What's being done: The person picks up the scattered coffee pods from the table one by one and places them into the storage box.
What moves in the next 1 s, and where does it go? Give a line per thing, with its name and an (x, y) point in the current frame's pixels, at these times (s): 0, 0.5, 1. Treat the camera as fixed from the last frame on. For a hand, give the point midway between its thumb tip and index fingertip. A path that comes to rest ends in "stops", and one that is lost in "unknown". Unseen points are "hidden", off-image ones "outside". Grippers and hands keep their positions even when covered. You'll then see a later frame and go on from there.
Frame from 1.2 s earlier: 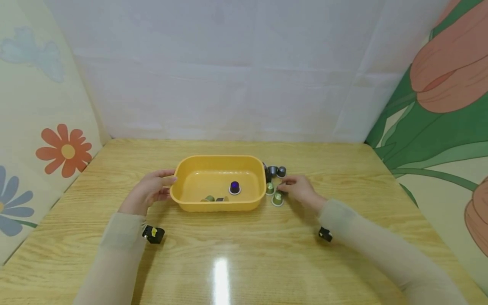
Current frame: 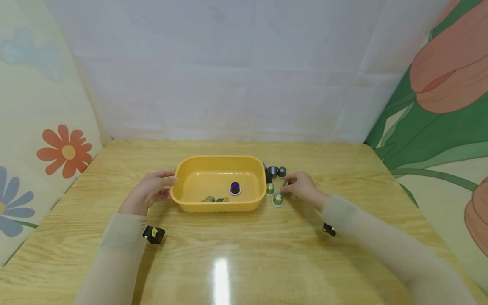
dark grey coffee pod: (287, 185) (286, 179) (283, 172)
right hand: (273, 184) (276, 177) (273, 169)

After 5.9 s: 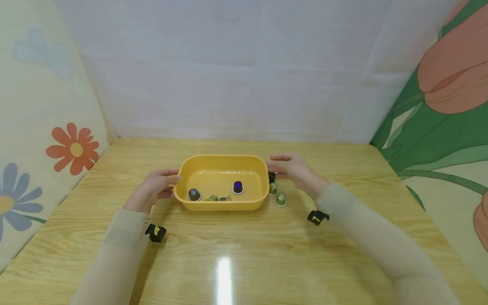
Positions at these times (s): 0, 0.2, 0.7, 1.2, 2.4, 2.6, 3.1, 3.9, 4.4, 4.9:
green coffee pod: (281, 199) (281, 199) (281, 199) (281, 199) (280, 199) (280, 198) (284, 191) (273, 176) (264, 170) (254, 166)
right hand: (260, 161) (271, 163) (275, 179) (273, 191) (268, 197) (268, 195) (274, 188) (264, 172) (257, 167) (248, 163)

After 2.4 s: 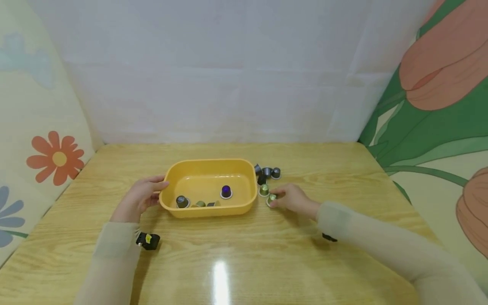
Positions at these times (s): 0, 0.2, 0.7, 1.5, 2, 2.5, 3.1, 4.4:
green coffee pod: (272, 200) (272, 199) (276, 191) (265, 177) (256, 172) (245, 168) (236, 165) (215, 164)
right hand: (261, 198) (261, 197) (266, 189) (256, 174) (249, 169) (239, 165) (229, 162) (207, 162)

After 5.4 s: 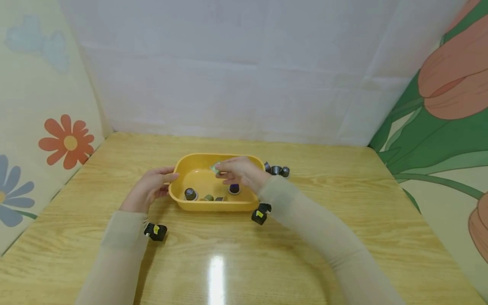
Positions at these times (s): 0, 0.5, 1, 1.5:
green coffee pod: (216, 169) (202, 187) stops
right hand: (207, 166) (211, 169) (226, 167) (242, 166)

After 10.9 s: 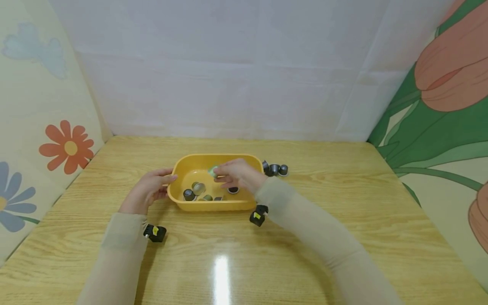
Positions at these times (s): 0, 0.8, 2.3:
green coffee pod: (214, 171) (204, 180) (204, 180)
right hand: (205, 169) (207, 176) (250, 165)

